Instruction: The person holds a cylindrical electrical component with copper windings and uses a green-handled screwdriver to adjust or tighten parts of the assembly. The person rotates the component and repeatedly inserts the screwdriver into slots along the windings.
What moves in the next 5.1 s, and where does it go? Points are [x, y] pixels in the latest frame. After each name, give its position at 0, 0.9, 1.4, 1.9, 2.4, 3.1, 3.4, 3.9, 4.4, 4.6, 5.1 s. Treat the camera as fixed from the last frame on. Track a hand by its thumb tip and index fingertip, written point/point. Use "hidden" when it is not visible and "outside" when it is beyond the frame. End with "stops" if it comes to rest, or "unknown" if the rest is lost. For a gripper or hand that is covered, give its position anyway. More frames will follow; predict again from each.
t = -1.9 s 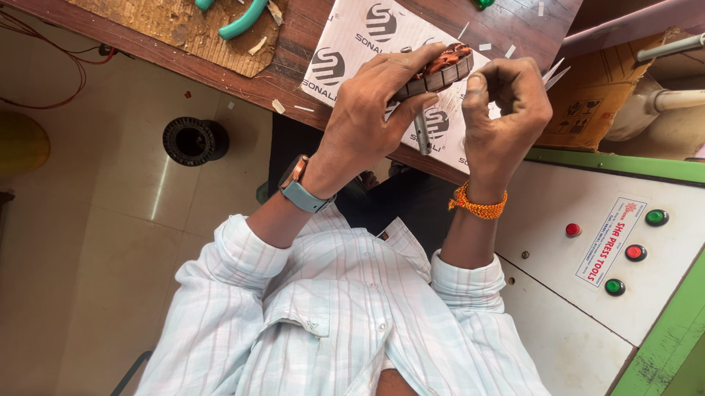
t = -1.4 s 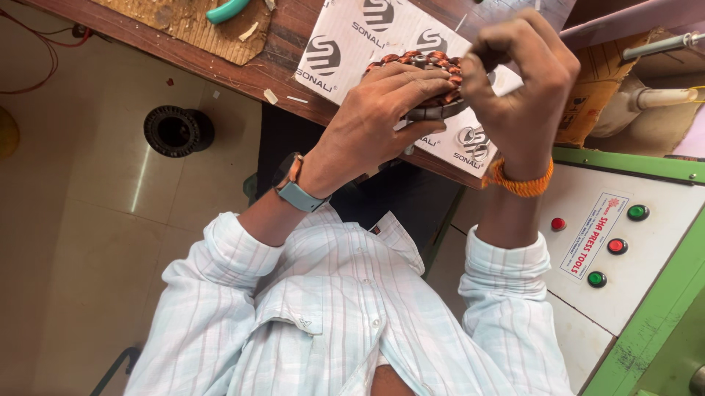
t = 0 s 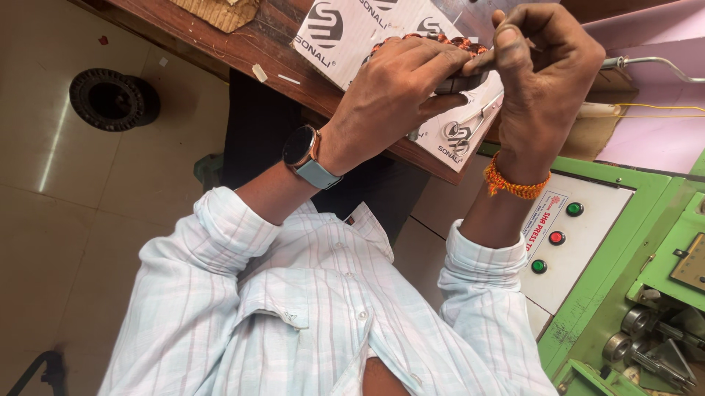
copper-wound motor stator with shaft: [435, 68] [446, 54] [443, 27] [444, 34] [446, 41] [446, 50] [445, 54] [443, 57] [440, 69] [441, 71] [437, 62]
left hand: [460, 104]/[467, 53] [472, 75]/[467, 19] [449, 55]/outside [445, 60]/outside [446, 69]/[454, 10] [437, 78]/[452, 24] [434, 80]/[460, 28] [424, 81]/[457, 34] [410, 80]/[479, 49] [409, 85]/[486, 29] [386, 117]/[488, 58]
right hand: [505, 29]/[500, 37] [500, 17]/[496, 24] [472, 93]/[474, 98] [541, 100]/[516, 92] [481, 56]/[478, 54] [500, 59]/[497, 75] [499, 59]/[496, 70] [499, 28]/[504, 42] [491, 8]/[495, 19] [495, 5]/[501, 16] [501, 27]/[509, 47]

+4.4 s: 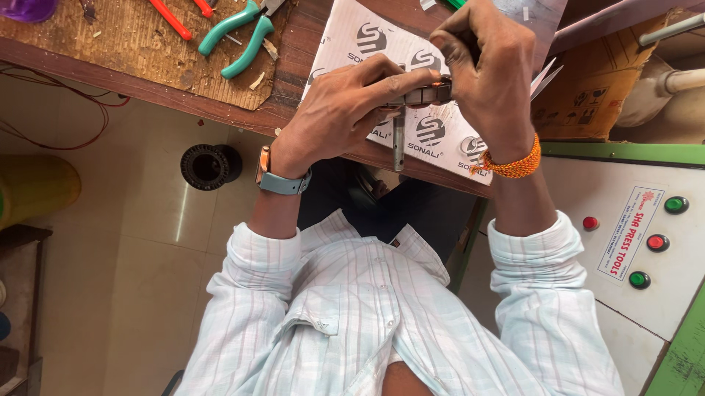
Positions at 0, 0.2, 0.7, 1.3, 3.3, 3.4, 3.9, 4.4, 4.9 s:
copper-wound motor stator with shaft: [405, 95] [404, 96] [400, 90] [377, 76] [397, 92] [395, 91] [388, 92] stops
green-handled screwdriver: [454, 2] [454, 2] hidden hidden hidden [530, 0] [513, 78] [462, 64] [461, 60]
left hand: [387, 109]/[428, 71] [387, 113]/[423, 54] [375, 145]/[433, 78] [376, 100]/[415, 63] [380, 132]/[394, 70] [383, 139]/[391, 71] [382, 131]/[388, 75] [376, 128]/[393, 75] [375, 126]/[396, 72]
right hand: [441, 31]/[447, 39] [442, 28]/[450, 36] [453, 45]/[470, 58] [497, 108]/[501, 119] unknown

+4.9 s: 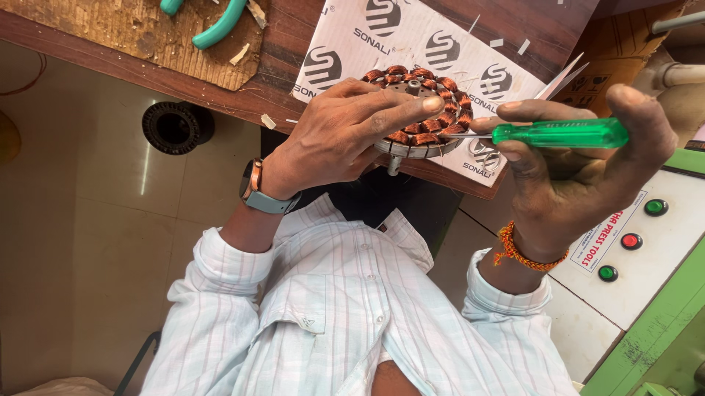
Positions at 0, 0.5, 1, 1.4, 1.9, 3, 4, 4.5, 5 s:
green-handled screwdriver: [536, 134] [529, 173] [517, 173] [542, 140] [634, 149] [494, 114] [495, 107] [501, 86] [536, 79]
left hand: [392, 141]/[433, 100] [388, 136]/[429, 100] [389, 138]/[423, 93] [394, 151]/[428, 89] [391, 156]/[427, 87] [386, 153]/[435, 85] [383, 147]/[437, 88] [382, 147]/[441, 84] [377, 140]/[438, 87]
right hand: [501, 136]/[614, 108] [515, 177]/[588, 182] [505, 178]/[563, 179] [530, 137]/[596, 126] [621, 141]/[604, 104] [462, 119]/[451, 89] [458, 122]/[445, 90] [450, 101]/[458, 94] [493, 75]/[482, 70]

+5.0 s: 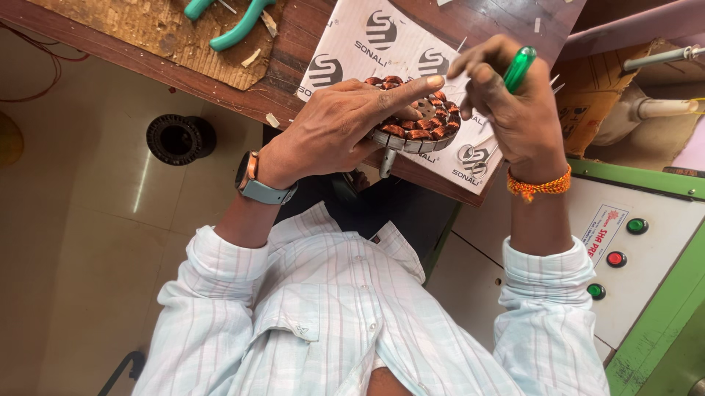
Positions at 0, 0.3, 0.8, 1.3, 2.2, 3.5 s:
copper-wound motor stator with shaft: [407, 113] [404, 116] [405, 114] [406, 111] [417, 120] [439, 115]
green-handled screwdriver: [513, 75] [483, 108] [476, 85] [567, 101] [431, 191] [467, 167]
left hand: [372, 137]/[429, 78] [373, 136]/[427, 79] [376, 136]/[438, 85] [380, 128]/[431, 82] [406, 137]/[426, 94] [424, 131]/[431, 77]
right hand: [476, 69]/[466, 70] [449, 121]/[442, 96] [466, 66]/[464, 66] [535, 72]/[542, 69] [407, 175]/[418, 174] [432, 145]/[446, 129]

